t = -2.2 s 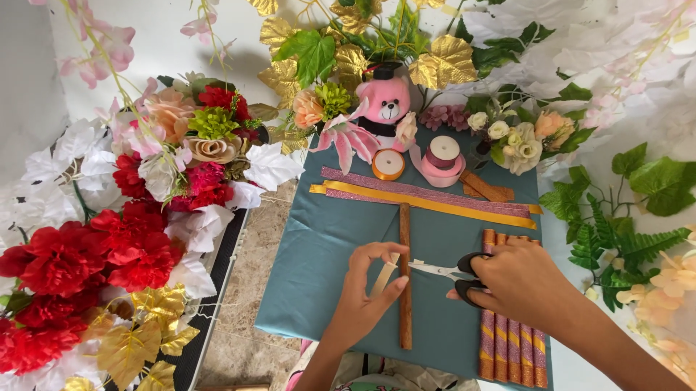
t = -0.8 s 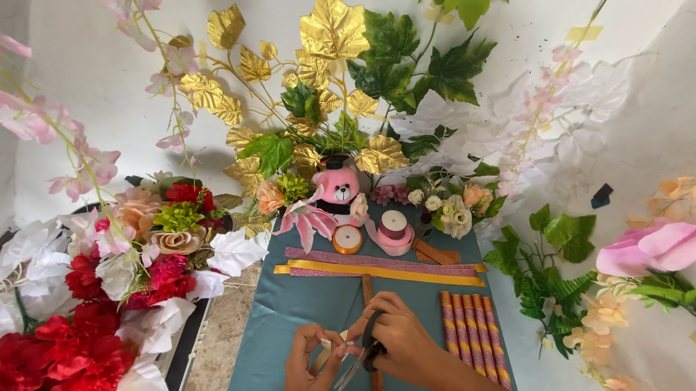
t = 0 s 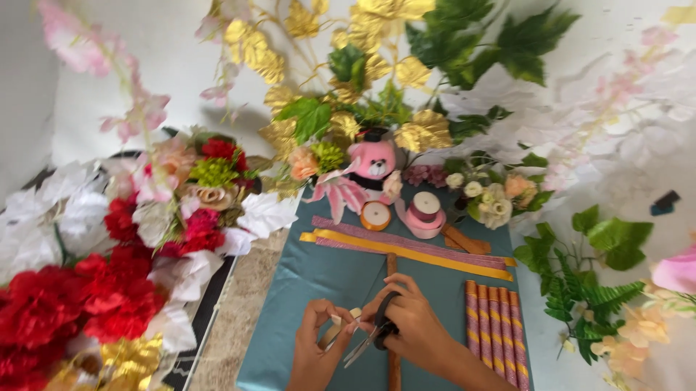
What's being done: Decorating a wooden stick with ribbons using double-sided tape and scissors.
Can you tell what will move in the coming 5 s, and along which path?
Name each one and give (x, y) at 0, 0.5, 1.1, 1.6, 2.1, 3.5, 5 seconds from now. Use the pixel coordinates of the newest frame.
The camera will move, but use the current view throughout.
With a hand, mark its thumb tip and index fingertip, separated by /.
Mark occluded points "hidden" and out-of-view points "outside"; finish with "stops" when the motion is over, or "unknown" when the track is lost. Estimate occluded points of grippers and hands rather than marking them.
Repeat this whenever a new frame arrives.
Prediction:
black-handled scissors: (375, 329) (338, 288) (244, 259) (243, 259) (340, 281) (445, 329) (439, 317)
double-sided tape roll: (338, 328) (274, 337) (245, 363) (252, 365) (316, 332) (396, 329) (400, 321)
left hand: (353, 329)/(334, 317) (299, 338)/(282, 327) (265, 353)/(257, 346) (269, 355)/(263, 348) (321, 324)/(314, 313) (391, 309)/(391, 307) (406, 320)/(402, 310)
right hand: (362, 328)/(367, 324) (321, 291)/(316, 298) (235, 268)/(246, 266) (235, 269)/(257, 265) (319, 306)/(315, 290) (430, 349)/(458, 342) (453, 331)/(466, 343)

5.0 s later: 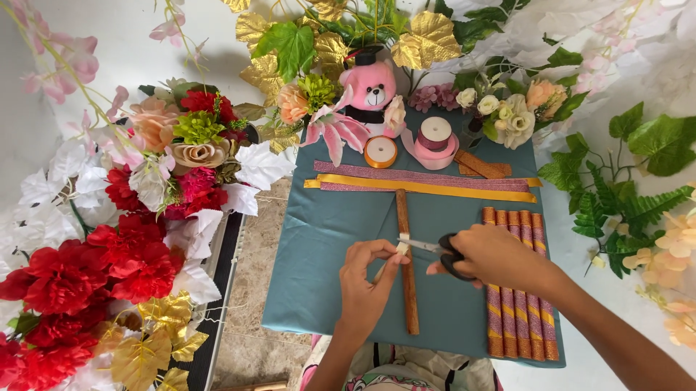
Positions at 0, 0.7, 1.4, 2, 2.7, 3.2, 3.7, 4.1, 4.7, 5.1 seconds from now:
black-handled scissors: (440, 251) (448, 277) (468, 242) (437, 268) (429, 235) (404, 252) (390, 276) (390, 304) (328, 247) (325, 248)
double-sided tape roll: (394, 261) (402, 281) (386, 238) (395, 235) (381, 256) (315, 252) stops
left hand: (400, 259)/(396, 249) (380, 277)/(375, 256) (380, 269)/(385, 259) (393, 276)/(392, 264) (377, 279)/(386, 280) (325, 272)/(324, 267) (339, 276)/(337, 273) (324, 276)/(319, 273) (301, 262)/(293, 235) (305, 258)/(299, 235)
right hand: (456, 264)/(469, 274) (415, 268)/(400, 250) (431, 228)/(427, 210) (395, 266)/(392, 253) (398, 233)/(394, 259) (408, 270)/(417, 260) (398, 287)/(408, 277) (398, 309)/(406, 299) (326, 248)/(326, 240) (328, 237)/(332, 241)

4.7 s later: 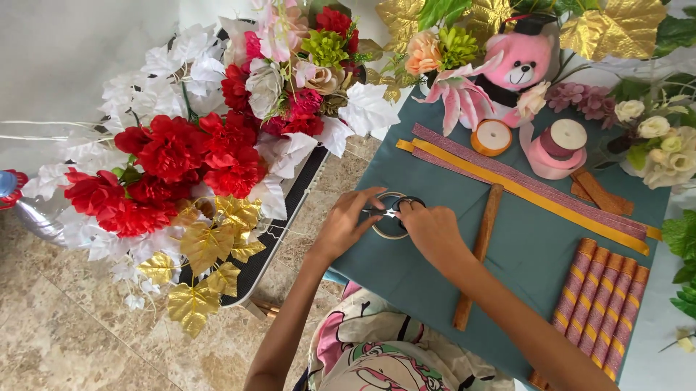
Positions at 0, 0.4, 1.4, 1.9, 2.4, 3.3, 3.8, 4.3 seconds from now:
bare wooden stick: (478, 254) (478, 254) (478, 254) (478, 254) (478, 254) (470, 269) (481, 249) (471, 245)
yellow ribbon strip: (525, 193) (525, 193) (525, 193) (525, 193) (525, 193) (519, 197) (596, 174) (540, 218)
left hand: (381, 217)/(385, 189) (383, 215)/(388, 191) (336, 220)/(327, 187) (340, 215)/(341, 193) (345, 213)/(348, 195) (496, 222)/(487, 214) (498, 200)/(497, 210) (496, 186)/(508, 196)
right hand: (405, 213)/(407, 205) (409, 203)/(412, 209) (344, 176)/(346, 179) (325, 160)/(330, 162) (330, 157)/(343, 161) (417, 154)/(427, 149) (628, 103)/(641, 104) unknown

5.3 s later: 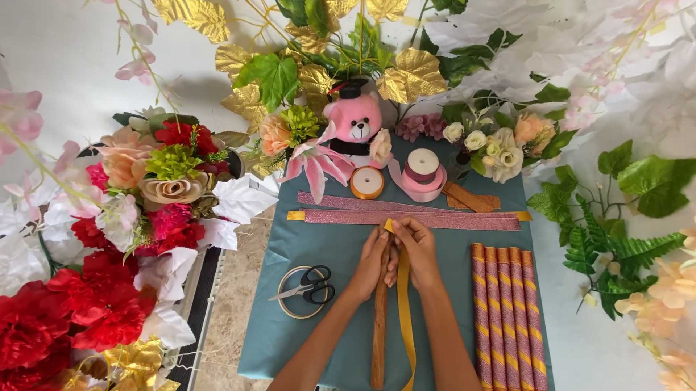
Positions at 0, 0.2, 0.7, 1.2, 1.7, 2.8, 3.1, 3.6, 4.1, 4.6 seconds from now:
yellow ribbon strip: (405, 310) (405, 306) (403, 304) (398, 299) (395, 325) (397, 299) (399, 300) (400, 300) (401, 301) (399, 287)
right hand: (394, 223)/(392, 229) (391, 224)/(392, 232) (385, 226)/(386, 236) (382, 226)/(383, 238) (377, 226)/(399, 221) (227, 259)/(231, 257) (228, 260)/(232, 258) (228, 260)/(232, 258) (217, 267)/(221, 265) (279, 267)/(283, 262)

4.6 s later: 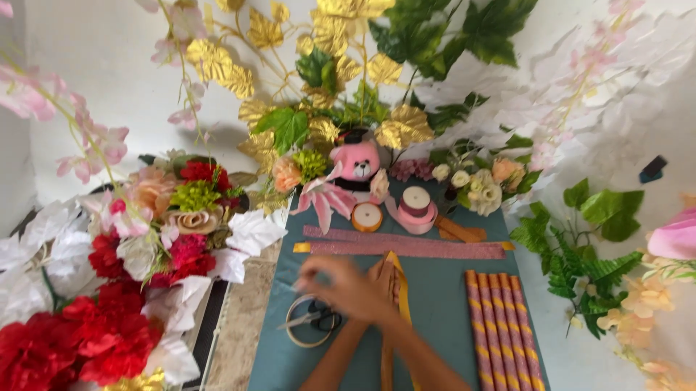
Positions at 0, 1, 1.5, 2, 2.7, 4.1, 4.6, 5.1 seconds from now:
bare wooden stick: (387, 342) (387, 332) (388, 331) (384, 330) (395, 311) (396, 317) stops
yellow ribbon strip: (406, 310) (408, 333) (409, 336) (407, 334) (409, 328) (406, 335) stops
left hand: (389, 260)/(397, 275) (394, 257)/(401, 275) (395, 257)/(401, 276) (384, 254)/(394, 271) (402, 240)/(414, 255) (395, 253)/(402, 255) (395, 255)/(403, 256) (399, 258)/(404, 257)
right hand: (300, 286)/(303, 282) (392, 248)/(395, 255) (395, 253)/(400, 257) (398, 241)/(385, 249) (402, 235)/(388, 226) (397, 245)/(391, 249) stops

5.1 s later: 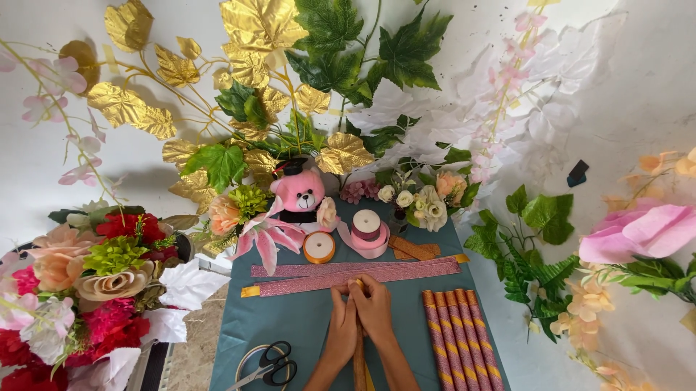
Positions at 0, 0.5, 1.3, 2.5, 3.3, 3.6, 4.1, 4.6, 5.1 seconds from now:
bare wooden stick: (359, 361) (358, 359) (356, 365) (344, 351) (329, 342) (326, 351) (325, 353) (334, 359) (334, 357)
yellow ribbon strip: (369, 379) (369, 378) (374, 378) (377, 340) (383, 336) (382, 340) (385, 347) (374, 374) (369, 374)
left hand: (352, 296)/(358, 292) (353, 295)/(360, 287) (351, 296)/(352, 276) (335, 289)/(331, 268) (320, 282)/(316, 263) (307, 276)/(326, 274) (314, 274)/(322, 281) (330, 280)/(334, 289) (326, 280)/(331, 284)
right hand: (350, 284)/(347, 288) (350, 283)/(350, 289) (355, 281)/(359, 292) (375, 286)/(379, 306) (373, 283)/(378, 303) (366, 291)/(373, 309) (361, 291)/(358, 297) (336, 279)/(341, 286) (330, 285)/(341, 300)

